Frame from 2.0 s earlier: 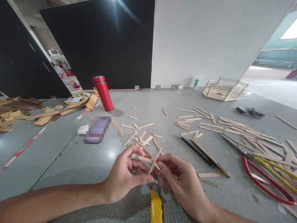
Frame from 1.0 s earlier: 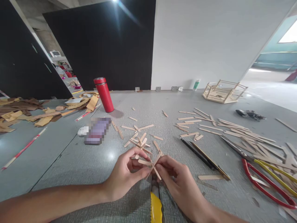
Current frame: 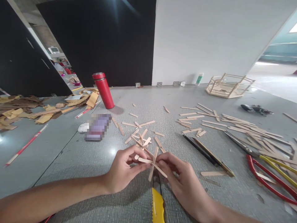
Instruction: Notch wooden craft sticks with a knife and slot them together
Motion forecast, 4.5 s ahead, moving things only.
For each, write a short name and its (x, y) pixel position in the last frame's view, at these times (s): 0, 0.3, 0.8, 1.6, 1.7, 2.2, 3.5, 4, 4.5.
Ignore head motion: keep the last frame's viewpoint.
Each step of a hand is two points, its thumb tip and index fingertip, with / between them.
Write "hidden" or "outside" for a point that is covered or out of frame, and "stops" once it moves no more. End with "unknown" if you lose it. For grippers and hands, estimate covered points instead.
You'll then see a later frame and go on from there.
star of slotted craft sticks: (153, 163) (152, 160) (150, 154) (152, 160) (152, 160) (151, 161) (146, 152) stops
small star of slotted craft sticks: hidden hidden hidden hidden hidden hidden (141, 133) (138, 131) (126, 118)
left hand: (150, 165)/(146, 161) (149, 161)/(145, 158) (149, 155)/(143, 152) (153, 167)/(149, 157) (154, 170)/(150, 157) (153, 171)/(150, 159) (148, 158)/(149, 147) (148, 159)/(146, 144) (131, 127)/(134, 127)
right hand: (159, 160)/(155, 164) (164, 166)/(160, 157) (158, 165)/(157, 153) (161, 165)/(154, 161) (161, 165)/(153, 162) (158, 161)/(154, 164) (168, 151)/(163, 150) (169, 152)/(164, 152) (165, 154)/(160, 159)

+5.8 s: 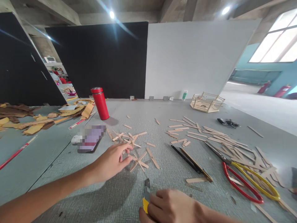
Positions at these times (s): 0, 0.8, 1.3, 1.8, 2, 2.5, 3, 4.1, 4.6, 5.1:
yellow utility knife: (147, 202) (134, 216) stops
black pen: (185, 159) (177, 150) (193, 147) (196, 147) (197, 147) (201, 146) stops
star of slotted craft sticks: (139, 162) (142, 163) (138, 162) (136, 160) (136, 160) (133, 158) stops
notched craft stick: hidden hidden hidden (178, 141) (176, 144) (168, 152) (161, 165) (153, 192) (143, 172) (143, 172)
wide craft stick: (196, 180) (196, 180) (196, 180) (196, 180) (196, 180) (196, 180) (196, 180) (196, 180) (180, 190) (166, 199)
left hand: (131, 156)/(133, 151) (137, 165)/(138, 162) (134, 166)/(135, 161) (132, 162)/(134, 162) (132, 161)/(133, 161) (130, 158)/(132, 157) (121, 158)/(132, 149) (146, 197)/(139, 213) (133, 172)/(133, 179) (131, 170)/(134, 175)
right hand: (146, 217)/(140, 214) (188, 173)/(175, 163) (211, 158)/(203, 159) (193, 147)/(183, 143) (183, 143)/(176, 142) (163, 153)/(161, 160) (155, 165)/(156, 174) (149, 189)/(153, 204) (196, 192)/(185, 184) (163, 172)/(156, 170)

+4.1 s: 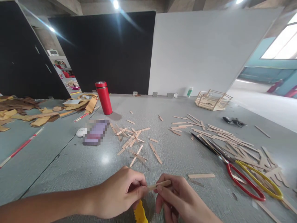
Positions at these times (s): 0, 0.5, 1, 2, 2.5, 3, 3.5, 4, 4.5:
small star of slotted craft sticks: (122, 131) (122, 131) (122, 131) (122, 131) (122, 131) (122, 131) (122, 131) (117, 127) (111, 122)
notched craft stick: (157, 185) (146, 166) (146, 166) (149, 172) (150, 174) (148, 171) (144, 172) stops
notched craft stick: (155, 153) (155, 153) (155, 153) (157, 157) (161, 156) stops
wide craft stick: (201, 176) (186, 184) (170, 193) (172, 195) stops
slotted craft stick: hidden hidden hidden hidden (175, 131) (172, 137) (169, 145) (153, 176) (158, 177)
left hand: (150, 190)/(142, 204) (137, 166)/(137, 173) (134, 164)/(137, 168) (138, 165)/(142, 169) (139, 167)/(142, 172) (138, 164)/(141, 169) (136, 159)/(138, 163) (121, 138)/(128, 131) (117, 128)/(117, 122)
right hand: (153, 182)/(156, 196) (199, 188)/(187, 180) (166, 167)/(159, 165) (166, 156)/(160, 158) (177, 132)/(176, 127) unknown

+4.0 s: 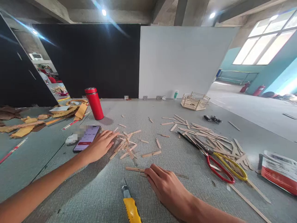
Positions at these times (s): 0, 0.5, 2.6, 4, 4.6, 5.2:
small star of slotted craft sticks: (108, 131) (103, 127) (120, 124) stops
slotted craft stick: (145, 175) (149, 174) (147, 173) (146, 170) (156, 164) (150, 171)
notched craft stick: hidden (109, 135) hidden (125, 147) (141, 179) (139, 178)
left hand: (113, 141)/(119, 134) (109, 132)/(109, 126) unknown
right hand: (150, 178)/(145, 179) (155, 171)/(151, 172) (155, 167)/(149, 169) (151, 168)/(149, 174) (158, 160)/(154, 162) (152, 169)/(148, 171)

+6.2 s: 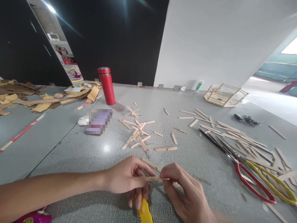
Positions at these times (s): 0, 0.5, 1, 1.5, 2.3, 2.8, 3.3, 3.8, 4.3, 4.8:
black pen: (212, 141) (212, 141) (202, 142) (190, 144) (183, 157) (158, 185) (175, 202) (176, 196) (198, 126) (194, 110)
notched craft stick: (151, 165) (151, 165) (151, 165) (151, 165) (151, 155) (154, 168) (156, 168) (157, 168) (158, 166) (158, 166)
slotted craft stick: (161, 179) (170, 152) (182, 157) (182, 157) (177, 161) (148, 183) (153, 176) (157, 175) stops
notched craft stick: (153, 179) (159, 181) (157, 191) (156, 188) (151, 170) (154, 169) (155, 169) (156, 172) stops
left hand: (155, 179)/(160, 181) (153, 177)/(153, 180) (151, 185)/(146, 194) (149, 177)/(155, 179) (142, 167)/(147, 169) (145, 167)/(151, 170) (147, 171)/(152, 172) (148, 177)/(155, 177) stops
right hand: (166, 180)/(160, 180) (173, 155)/(167, 155) (197, 139)/(192, 140) (186, 144)/(186, 146) (184, 161)/(186, 166) (161, 183)/(157, 188) (168, 184)/(161, 186) (171, 183)/(161, 166) (197, 128)/(191, 120) (190, 110)/(191, 109)

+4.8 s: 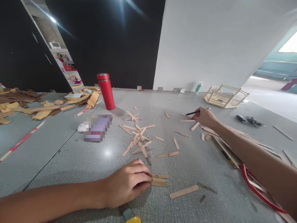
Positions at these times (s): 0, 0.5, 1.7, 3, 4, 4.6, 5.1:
black pen: (194, 113) (195, 125) (172, 188) (175, 186) (179, 202) (177, 200) (186, 188)
notched craft stick: (159, 177) hidden (155, 171) (155, 171) (158, 174) stops
slotted craft stick: (160, 185) hidden (156, 198) (156, 198) (156, 190) (155, 191) (160, 184)
notched craft stick: (159, 180) hidden (155, 175) (156, 176) (159, 178) stops
plain craft stick: (187, 121) (175, 126) (156, 180) (157, 181) (161, 182) stops
right hand: (191, 113)/(191, 112) (180, 128)/(187, 125) (169, 184)/(160, 184) (169, 181)/(163, 174) (168, 195)/(167, 199) (165, 192)/(168, 199) (173, 179)/(166, 168)

